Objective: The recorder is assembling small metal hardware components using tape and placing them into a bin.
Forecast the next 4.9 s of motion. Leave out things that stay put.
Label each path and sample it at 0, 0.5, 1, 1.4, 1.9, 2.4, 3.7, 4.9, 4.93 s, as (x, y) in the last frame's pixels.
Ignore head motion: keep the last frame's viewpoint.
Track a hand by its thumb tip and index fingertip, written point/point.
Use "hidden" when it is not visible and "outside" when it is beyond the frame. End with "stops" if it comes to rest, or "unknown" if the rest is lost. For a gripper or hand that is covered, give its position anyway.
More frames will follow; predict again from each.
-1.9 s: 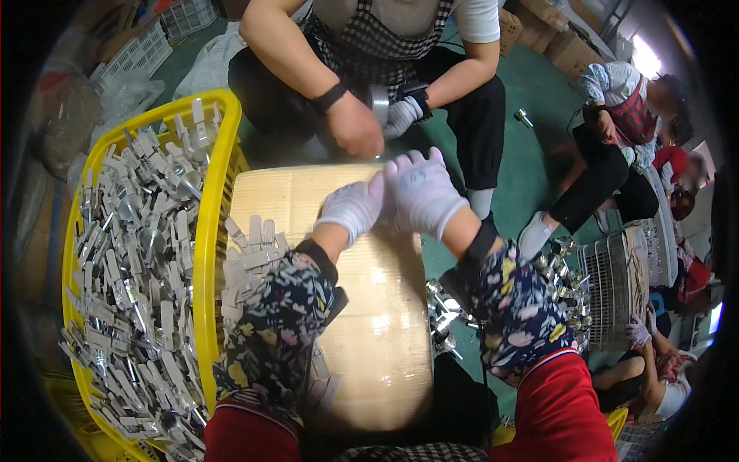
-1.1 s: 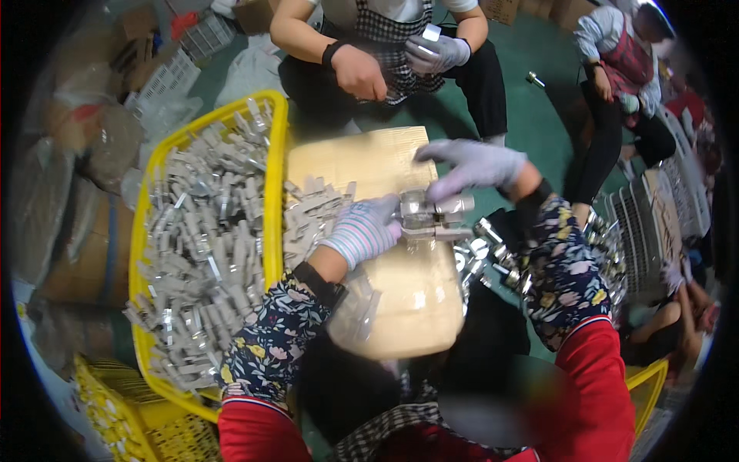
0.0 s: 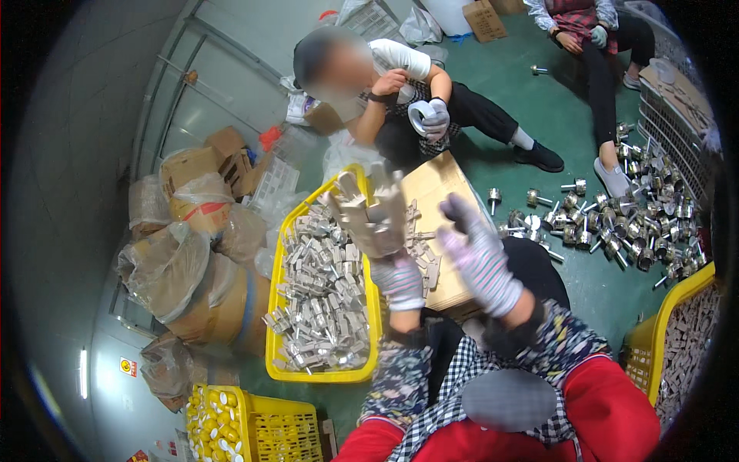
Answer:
metal hub with grey clips taped around it: (372, 214) (431, 226) (443, 237) (452, 235) (448, 246) (450, 248) (269, 317) hidden hidden
left hand: (393, 241)/(379, 230) (432, 288)/(456, 258) (465, 281)/(455, 260) (426, 269)/(472, 260) (408, 282)/(450, 250) (428, 277)/(456, 258) (283, 325)/(282, 330) (408, 169)/(420, 176) (407, 168)/(419, 174)
right hand: (438, 231)/(450, 199) (439, 259)/(417, 209) (432, 267)/(431, 226) (463, 255)/(444, 237) (448, 265)/(445, 238) (449, 271)/(448, 237) (467, 254)/(474, 240) (521, 257)/(520, 244) (522, 256)/(522, 244)

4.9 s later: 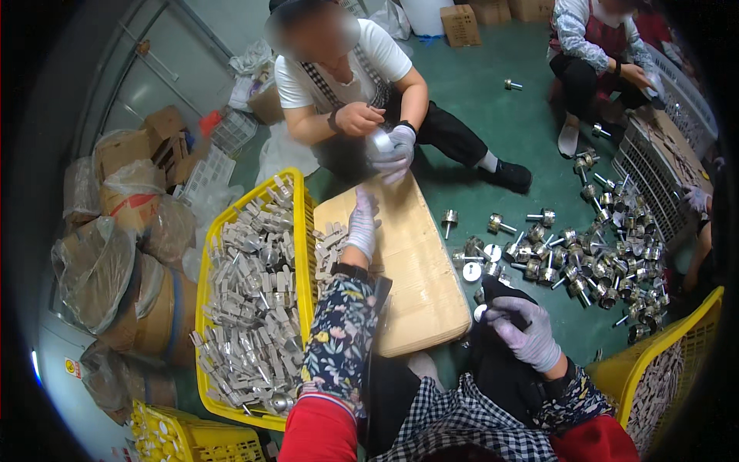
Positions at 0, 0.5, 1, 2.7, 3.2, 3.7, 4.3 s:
grey plastic clip: hidden hidden hidden hidden (442, 283) (442, 304) (441, 305)
left hand: (362, 189)/(373, 193) (352, 177)/(385, 183) (370, 172)/(388, 189) (472, 320)/(475, 312) (460, 326)/(466, 333) stops
right hand: (499, 322)/(497, 303) (520, 309)/(518, 295) (523, 304)/(520, 291) (395, 309)/(398, 300) (469, 270)/(466, 266) (460, 290)/(461, 287) (458, 289)/(462, 287)

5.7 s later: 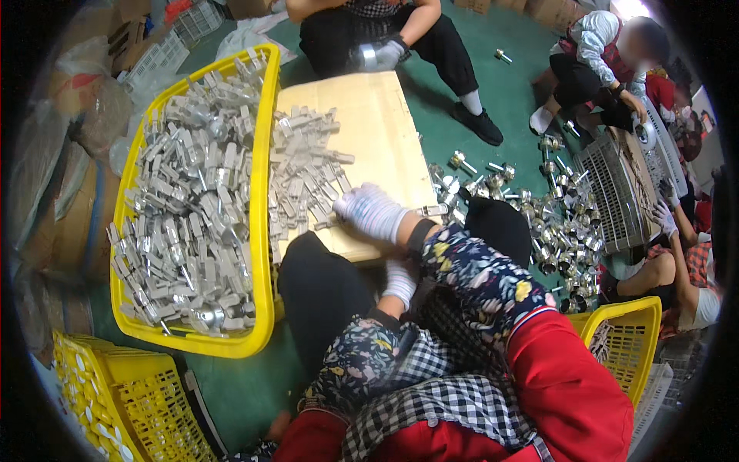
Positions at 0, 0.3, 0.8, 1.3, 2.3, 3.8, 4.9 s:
grey plastic clip: hidden (429, 178) (426, 194) (428, 194) hidden (436, 193) (436, 193)
left hand: (418, 249)/(426, 241) (433, 243)/(437, 253) (433, 244)/(433, 255) (434, 245)/(435, 255) (434, 253)/(441, 239) (432, 246)/(435, 257) (440, 249)/(441, 252)
right hand: (364, 209)/(363, 203) (442, 174)/(439, 171) (440, 187)/(442, 190) (440, 192)/(441, 190) (365, 174)/(372, 170) (438, 176)/(439, 174) (396, 143)/(389, 137)

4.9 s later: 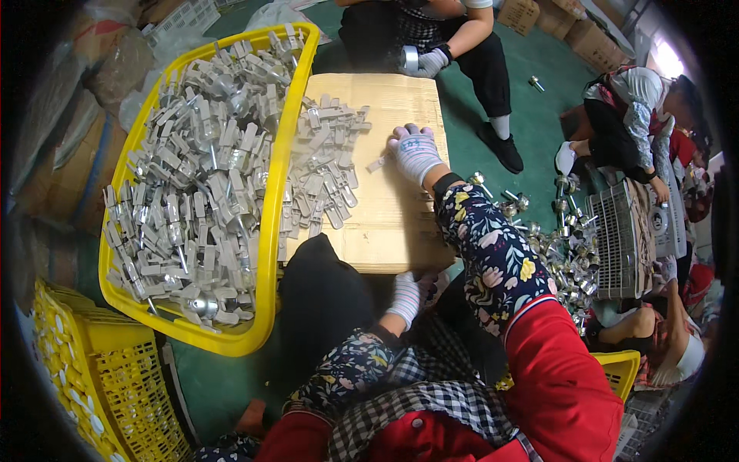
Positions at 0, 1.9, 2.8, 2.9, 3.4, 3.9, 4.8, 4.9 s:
grey plastic clip: (381, 162) (425, 177) (436, 179) stops
grey plastic clip: hidden hidden hidden hidden (350, 222) (411, 157) (425, 162) (425, 162)
left hand: (433, 270)/(433, 272) (426, 269)/(427, 280) (409, 267)/(427, 262) (416, 267)/(431, 261) (431, 267)/(439, 258) (432, 268)/(433, 279) stops
right hand: (402, 154)/(395, 146) (436, 176)/(437, 176) (339, 215)/(347, 211) (342, 216)/(350, 213) (365, 232)/(375, 227) (426, 162)/(423, 157) (439, 160)/(438, 160) (439, 160)/(438, 160)

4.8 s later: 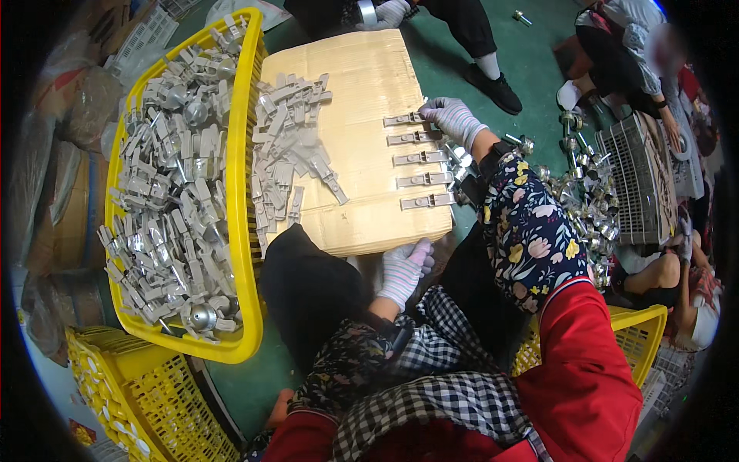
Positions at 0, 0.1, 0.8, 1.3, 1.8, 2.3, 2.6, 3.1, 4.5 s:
grey plastic clip: hidden hidden hidden (335, 168) (402, 100) stops
right hand: (421, 113)/(422, 113) (421, 113)/(422, 114) (340, 165)/(309, 148) (353, 146)/(351, 137) (417, 96)/(420, 96) (415, 97)/(418, 99) (417, 100)/(418, 99) (429, 89)/(444, 78) (554, 299)/(559, 243)

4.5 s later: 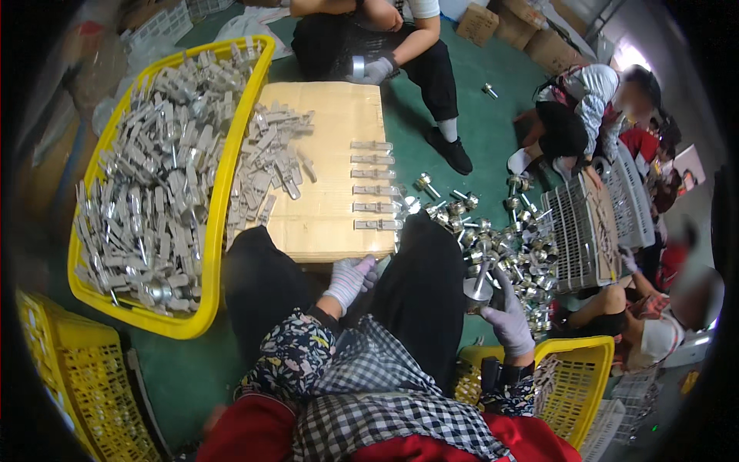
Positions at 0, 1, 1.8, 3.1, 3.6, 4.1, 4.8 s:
round metal hub with shaft: (477, 292) (373, 209) (368, 217) (370, 207) (372, 203) (372, 196) (376, 182)
left hand: (372, 256)/(373, 268) (386, 256)/(388, 262) (383, 243)/(385, 256) (371, 220)/(357, 208) (377, 199)/(360, 208) (344, 188)/(345, 190) (371, 174)/(363, 181)
right hand: (487, 309)/(491, 270) (383, 225)/(374, 191) (390, 236)/(370, 199) (372, 201)/(373, 194) (371, 220)/(370, 181) (375, 217)/(372, 176) (380, 203)/(379, 160)

